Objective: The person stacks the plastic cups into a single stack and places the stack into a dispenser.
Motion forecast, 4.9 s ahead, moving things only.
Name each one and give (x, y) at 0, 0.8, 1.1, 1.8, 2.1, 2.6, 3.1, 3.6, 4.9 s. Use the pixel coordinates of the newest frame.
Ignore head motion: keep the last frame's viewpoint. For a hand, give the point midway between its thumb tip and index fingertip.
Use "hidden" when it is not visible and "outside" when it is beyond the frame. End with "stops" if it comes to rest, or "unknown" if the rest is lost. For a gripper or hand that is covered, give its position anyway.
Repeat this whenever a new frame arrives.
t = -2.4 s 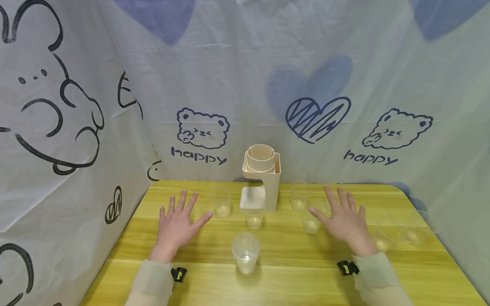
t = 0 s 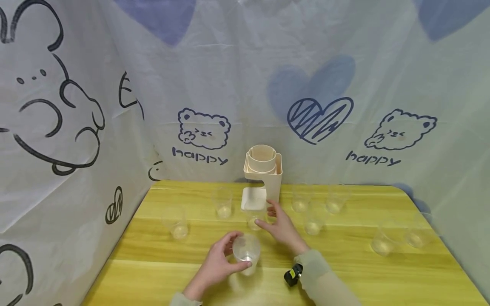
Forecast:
clear plastic cup: (256, 218) (255, 217) (256, 217) (266, 217) (271, 208) (267, 208) (257, 215) (253, 223) (249, 233)
right hand: (259, 207) (256, 204) (256, 204) (267, 202) (271, 198) (269, 198) (260, 205) (255, 212) (252, 224)

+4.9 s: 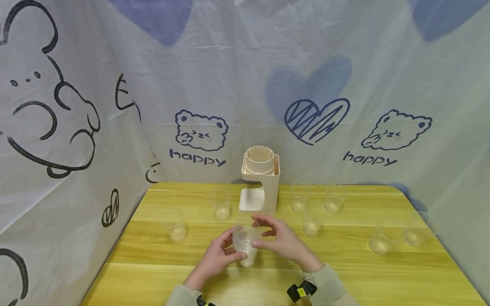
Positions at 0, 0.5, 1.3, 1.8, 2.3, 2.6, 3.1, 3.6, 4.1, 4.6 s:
right hand: (250, 225) (249, 229) (249, 232) (249, 232) (262, 220) (281, 208) (311, 199) (314, 203) (311, 205) (309, 207)

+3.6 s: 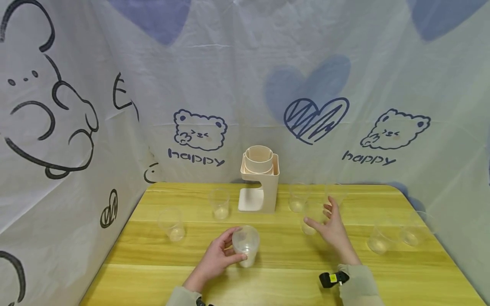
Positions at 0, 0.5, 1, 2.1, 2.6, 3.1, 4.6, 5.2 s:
clear plastic cup: (312, 222) (312, 222) (312, 221) (312, 222) (309, 221) (301, 216) (271, 209) (260, 211)
right hand: (313, 203) (310, 205) (308, 206) (309, 208) (307, 205) (299, 202) (269, 198) (262, 201)

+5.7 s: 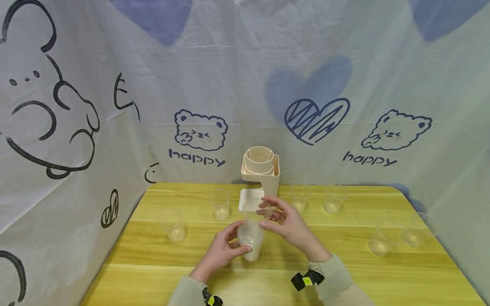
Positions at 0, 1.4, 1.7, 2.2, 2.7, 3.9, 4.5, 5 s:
clear plastic cup: (255, 219) (252, 233) (251, 234) (251, 234) (251, 234) hidden hidden hidden
right hand: (257, 208) (253, 223) (253, 225) (252, 226) (255, 225) (296, 190) stops

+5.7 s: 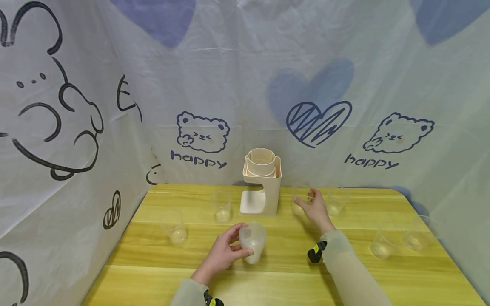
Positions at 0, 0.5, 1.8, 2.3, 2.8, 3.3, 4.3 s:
clear plastic cup: (301, 201) (300, 203) (295, 216) (290, 212) (285, 211) (276, 209) (261, 214)
right hand: (298, 190) (298, 191) (293, 198) (288, 201) (284, 198) (276, 197) (265, 202)

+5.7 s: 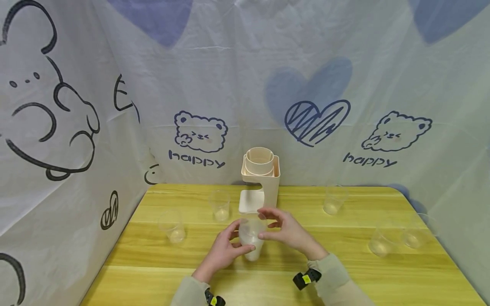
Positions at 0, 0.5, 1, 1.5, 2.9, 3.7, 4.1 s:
right hand: (256, 218) (256, 222) (255, 223) (255, 223) (324, 184) (334, 189) (332, 188)

